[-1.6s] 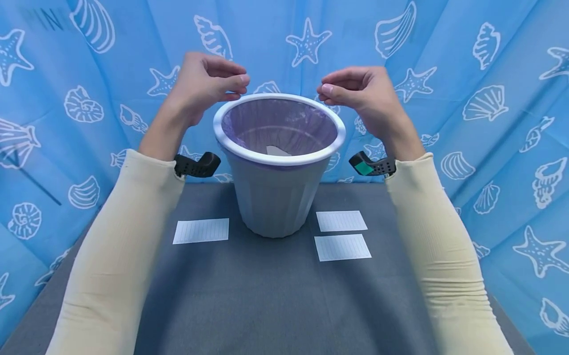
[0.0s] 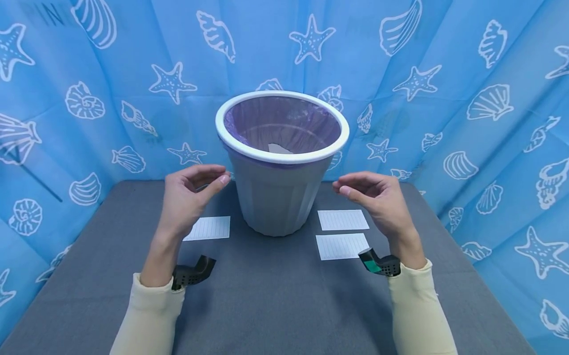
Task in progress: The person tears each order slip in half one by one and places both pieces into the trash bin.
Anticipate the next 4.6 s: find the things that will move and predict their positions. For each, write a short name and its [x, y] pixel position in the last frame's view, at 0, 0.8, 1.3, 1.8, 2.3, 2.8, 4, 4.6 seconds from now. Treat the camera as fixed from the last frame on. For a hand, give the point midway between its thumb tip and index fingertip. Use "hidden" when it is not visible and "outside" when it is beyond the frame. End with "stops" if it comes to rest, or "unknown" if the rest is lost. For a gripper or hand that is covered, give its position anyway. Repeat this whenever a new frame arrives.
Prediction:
white lined order slip: [342, 246] [342, 246] [342, 246] [342, 246] [343, 245] [345, 246] [338, 239] [320, 228]
left hand: [232, 175] [242, 193] [292, 222] [315, 241] [331, 237] [334, 242] [332, 227] [314, 214]
right hand: [347, 187] [352, 197] [360, 209] [363, 227] [361, 236] [358, 241] [346, 230] [327, 218]

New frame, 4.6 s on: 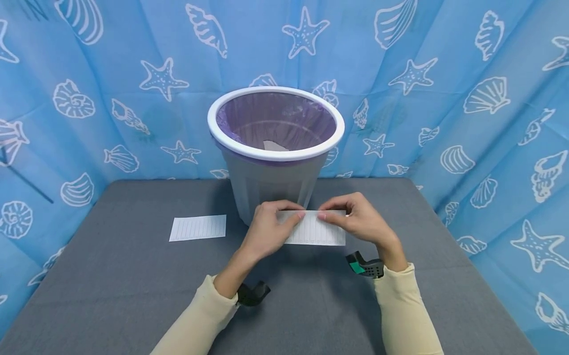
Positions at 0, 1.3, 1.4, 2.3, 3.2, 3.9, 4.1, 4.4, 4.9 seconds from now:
white lined order slip: [314, 228] [279, 222] [279, 222] [271, 220] [259, 221] [251, 218] [249, 217] [251, 218] [253, 222]
left hand: [310, 212] [281, 207] [281, 207] [277, 205] [269, 201] [261, 195] [259, 195] [263, 196] [268, 198]
right hand: [323, 216] [285, 208] [285, 208] [284, 209] [296, 203] [299, 203] stops

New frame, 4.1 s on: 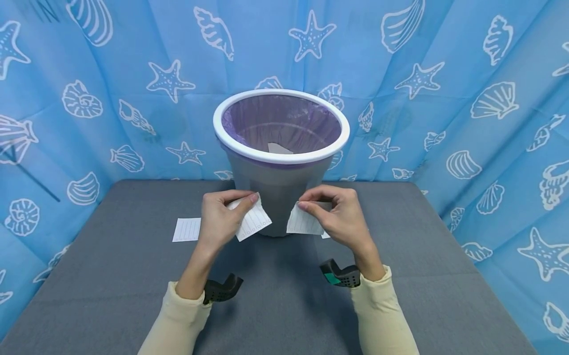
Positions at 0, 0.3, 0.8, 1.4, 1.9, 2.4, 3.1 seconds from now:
white lined order slip: [253, 219] [255, 220] [258, 224] [259, 209] [256, 155] [260, 99] [266, 67]
left hand: [263, 197] [267, 198] [272, 200] [272, 184] [272, 124] [278, 66] [282, 37]
right hand: [306, 205] [304, 205] [306, 205] [312, 190] [325, 134] [318, 78] [310, 54]

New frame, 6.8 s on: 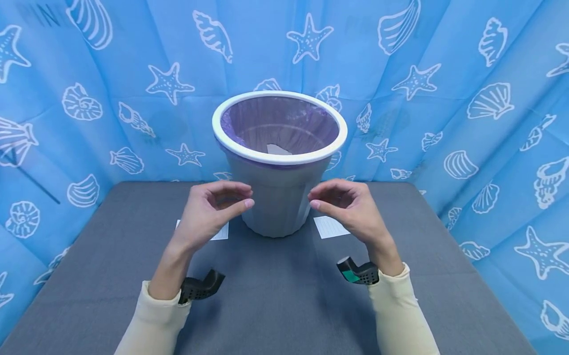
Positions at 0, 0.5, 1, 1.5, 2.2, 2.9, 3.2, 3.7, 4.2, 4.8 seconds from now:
white lined order slip: [218, 233] [218, 233] [218, 233] [218, 233] [204, 234] [216, 253] [233, 253] [254, 252] [264, 245] [270, 243]
left hand: [256, 197] [250, 209] [219, 205] [200, 216] [198, 232] [214, 241] [231, 240] [251, 237] [268, 229] [275, 226]
right hand: [319, 200] [310, 212] [294, 223] [276, 236] [274, 239] [272, 242] [270, 242] [270, 242] [276, 230] [276, 226]

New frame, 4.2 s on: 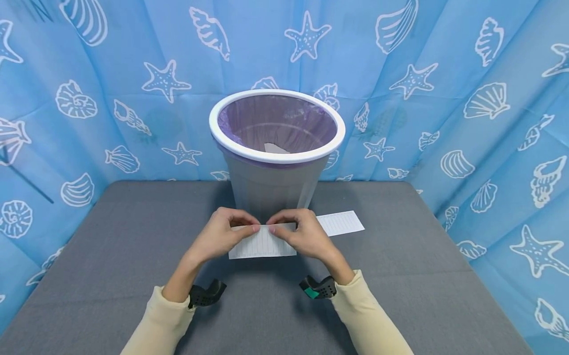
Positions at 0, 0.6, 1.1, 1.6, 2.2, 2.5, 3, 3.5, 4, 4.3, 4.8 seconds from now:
white lined order slip: [262, 243] [268, 241] [271, 231] [270, 230] [270, 231] [266, 231] [260, 227] [252, 225] [245, 220] [240, 221] [251, 230]
left hand: [266, 228] [273, 225] [276, 216] [276, 214] [276, 211] [275, 210] [270, 208] [266, 206] [257, 201] [254, 200] [269, 210]
right hand: [274, 229] [274, 225] [279, 217] [279, 214] [281, 214] [282, 212] [282, 212] [285, 211] stops

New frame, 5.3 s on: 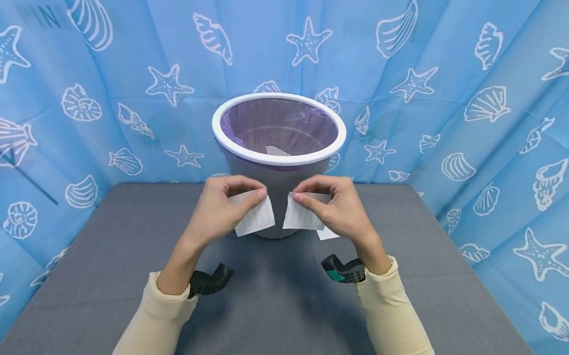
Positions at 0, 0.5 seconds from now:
white lined order slip: [255, 215] [261, 162]
left hand: [271, 193] [281, 138]
right hand: [300, 198] [312, 147]

